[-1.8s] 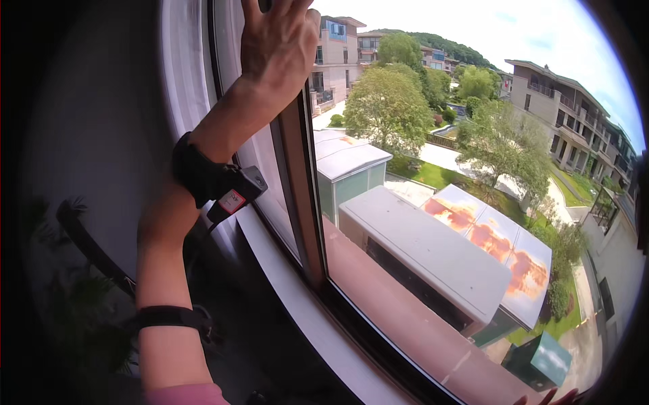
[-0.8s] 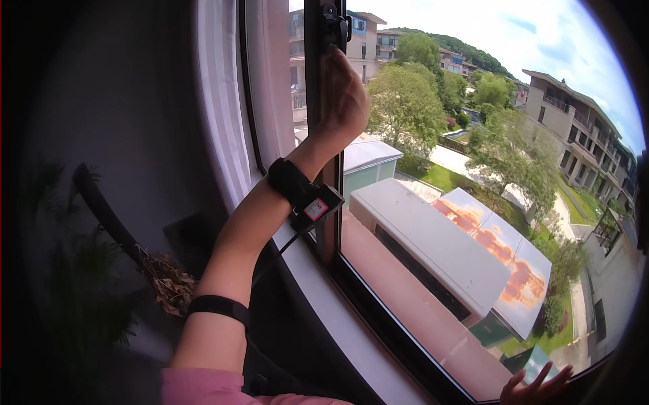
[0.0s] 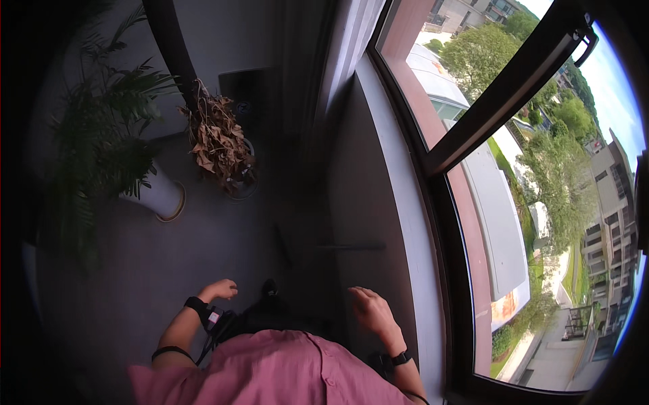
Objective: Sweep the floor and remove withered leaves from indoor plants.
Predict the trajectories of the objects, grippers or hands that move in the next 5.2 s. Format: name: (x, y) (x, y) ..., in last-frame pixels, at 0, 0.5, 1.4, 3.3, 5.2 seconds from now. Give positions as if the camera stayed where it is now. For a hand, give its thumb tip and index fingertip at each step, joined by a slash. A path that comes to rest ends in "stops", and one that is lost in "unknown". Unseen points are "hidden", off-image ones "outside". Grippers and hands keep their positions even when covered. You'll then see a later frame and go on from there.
broom with light blue head and metal handle: (330, 247) (330, 247) (330, 247) (132, 288) (85, 290)
left hand: (235, 291)/(236, 286) (194, 324)/(196, 323) (210, 301)/(213, 300) outside (84, 367)/(87, 369)
right hand: (358, 301)/(355, 290) (357, 215)/(359, 191) (368, 202)/(365, 188) (134, 295)/(134, 294) (71, 298)/(70, 296)

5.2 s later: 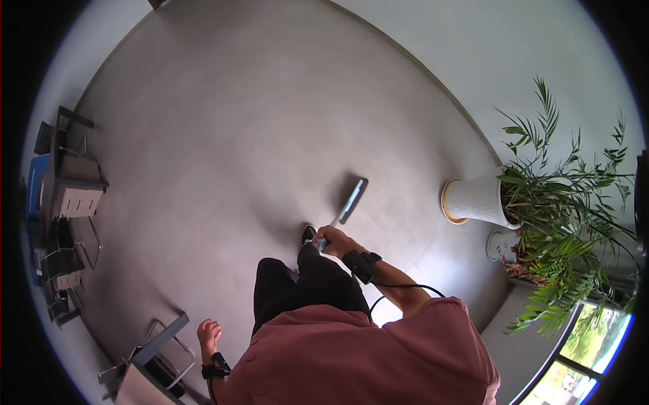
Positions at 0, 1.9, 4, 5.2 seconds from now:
broom with light blue head and metal handle: (339, 218) (455, 91) (416, 37) (380, 3)
left hand: (212, 322)/(213, 319) (321, 62)/(318, 66) (331, 36)/(329, 39) (355, 56)/(350, 62)
right hand: (319, 229)/(325, 230) (461, 104)/(459, 103) (423, 40)/(425, 40) (401, 11)/(403, 11)

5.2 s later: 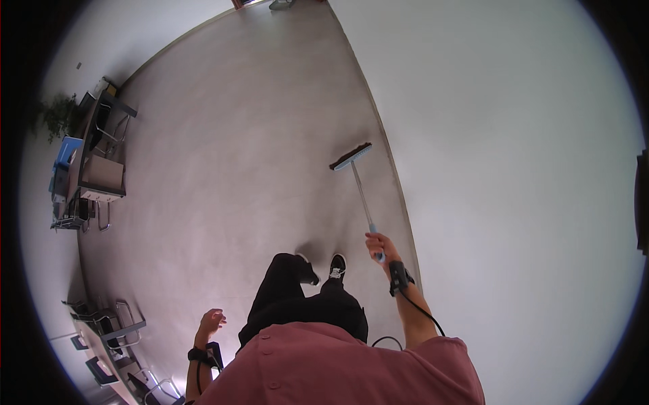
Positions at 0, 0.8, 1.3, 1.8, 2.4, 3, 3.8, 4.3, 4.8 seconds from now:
broom with light blue head and metal handle: (361, 192) (310, 130) (222, 201) (238, 167) (250, 112) (181, 268) (158, 153) (127, 198) (171, 137)
left hand: (221, 314)/(222, 311) (209, 268)/(211, 266) (239, 295)/(242, 295) (273, 281)/(278, 282) (272, 264)/(277, 266) (229, 301)/(233, 300) (167, 284)/(171, 283) (139, 259)/(144, 260) (144, 247)/(147, 247)
right hand: (373, 233)/(373, 236) (318, 160)/(315, 170) (264, 200)/(267, 198) (273, 134)/(273, 137) (290, 102)/(293, 100) (182, 234)/(181, 239) (167, 158)/(171, 158) (139, 179)/(139, 180) (183, 129)/(185, 128)

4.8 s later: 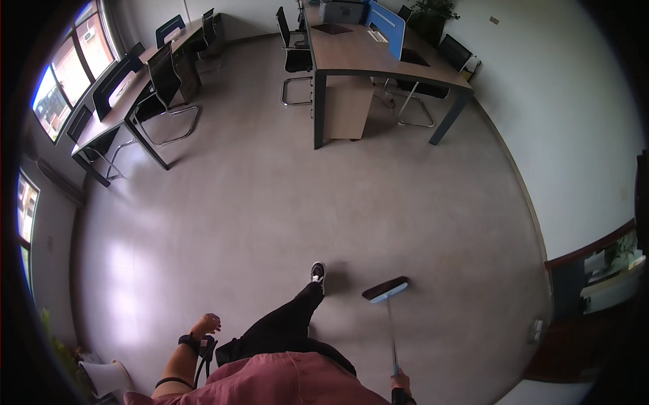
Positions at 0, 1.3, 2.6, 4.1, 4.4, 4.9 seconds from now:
broom with light blue head and metal handle: (390, 327) (382, 142) (397, 103) (486, 245) (508, 252) (504, 227)
left hand: (220, 323)/(221, 322) (313, 186)/(311, 190) (316, 109)/(314, 113) (445, 127)/(441, 128) (478, 138)/(475, 139) (506, 174)/(503, 175)
right hand: (392, 374)/(396, 366) (408, 160)/(403, 158) (411, 118)/(410, 117) (462, 230)/(460, 235) (489, 245)/(487, 243) (504, 225)/(503, 228)

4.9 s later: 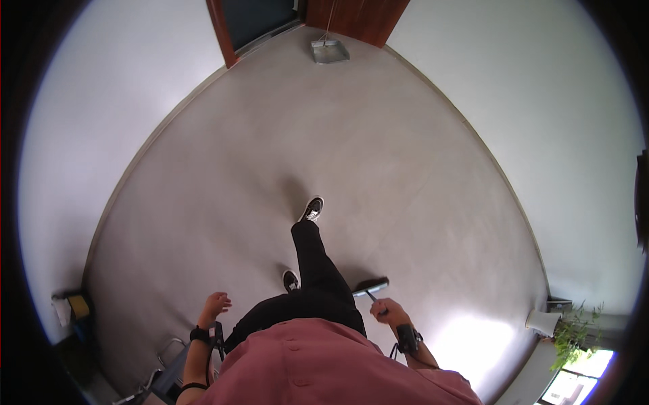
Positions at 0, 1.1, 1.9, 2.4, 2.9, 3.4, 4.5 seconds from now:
broom with light blue head and metal handle: (372, 298) (342, 57) (370, 42) (367, 28) (322, 15) (325, 40) (360, 25)
left hand: (225, 296)/(228, 294) (222, 120)/(223, 124) (265, 28)/(264, 30) (306, 7)/(306, 9) (322, 10)/(330, 8) (328, 14)/(332, 13) (315, 18)/(313, 19)
right hand: (375, 303)/(380, 302) (344, 71)/(349, 74) (355, 52)/(355, 50) (359, 31)/(359, 32) (306, 11)/(307, 15) (307, 35)/(307, 36) (346, 29)/(353, 33)

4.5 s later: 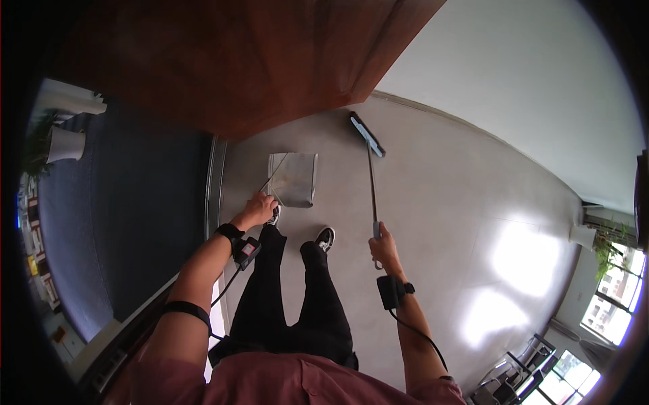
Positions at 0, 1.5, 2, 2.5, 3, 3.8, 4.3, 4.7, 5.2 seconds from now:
broom with light blue head and metal handle: (372, 185) (289, 189) (279, 186) (271, 165) (239, 87) (174, 74) (126, 70) (95, 82) (72, 95)
gray metal long-handled dustpan: (291, 179) (261, 221) (251, 232) (255, 229) (241, 202) (152, 182) (149, 211) (136, 216) (106, 213)
left hand: (276, 203)/(271, 203) (248, 244)/(250, 247) (255, 248)/(257, 250) (249, 246)/(252, 251) (192, 203)/(199, 209) (111, 188)/(115, 187) (105, 213)/(108, 211) (91, 229)/(94, 225) (63, 221)/(65, 218)
right hand: (374, 244)/(380, 228) (363, 203)/(353, 192) (329, 219)/(321, 202) (361, 159)/(343, 152) (308, 85)/(294, 84) (208, 60)/(205, 64) (137, 57)/(138, 54) (103, 74)/(104, 72) (77, 87)/(78, 85)

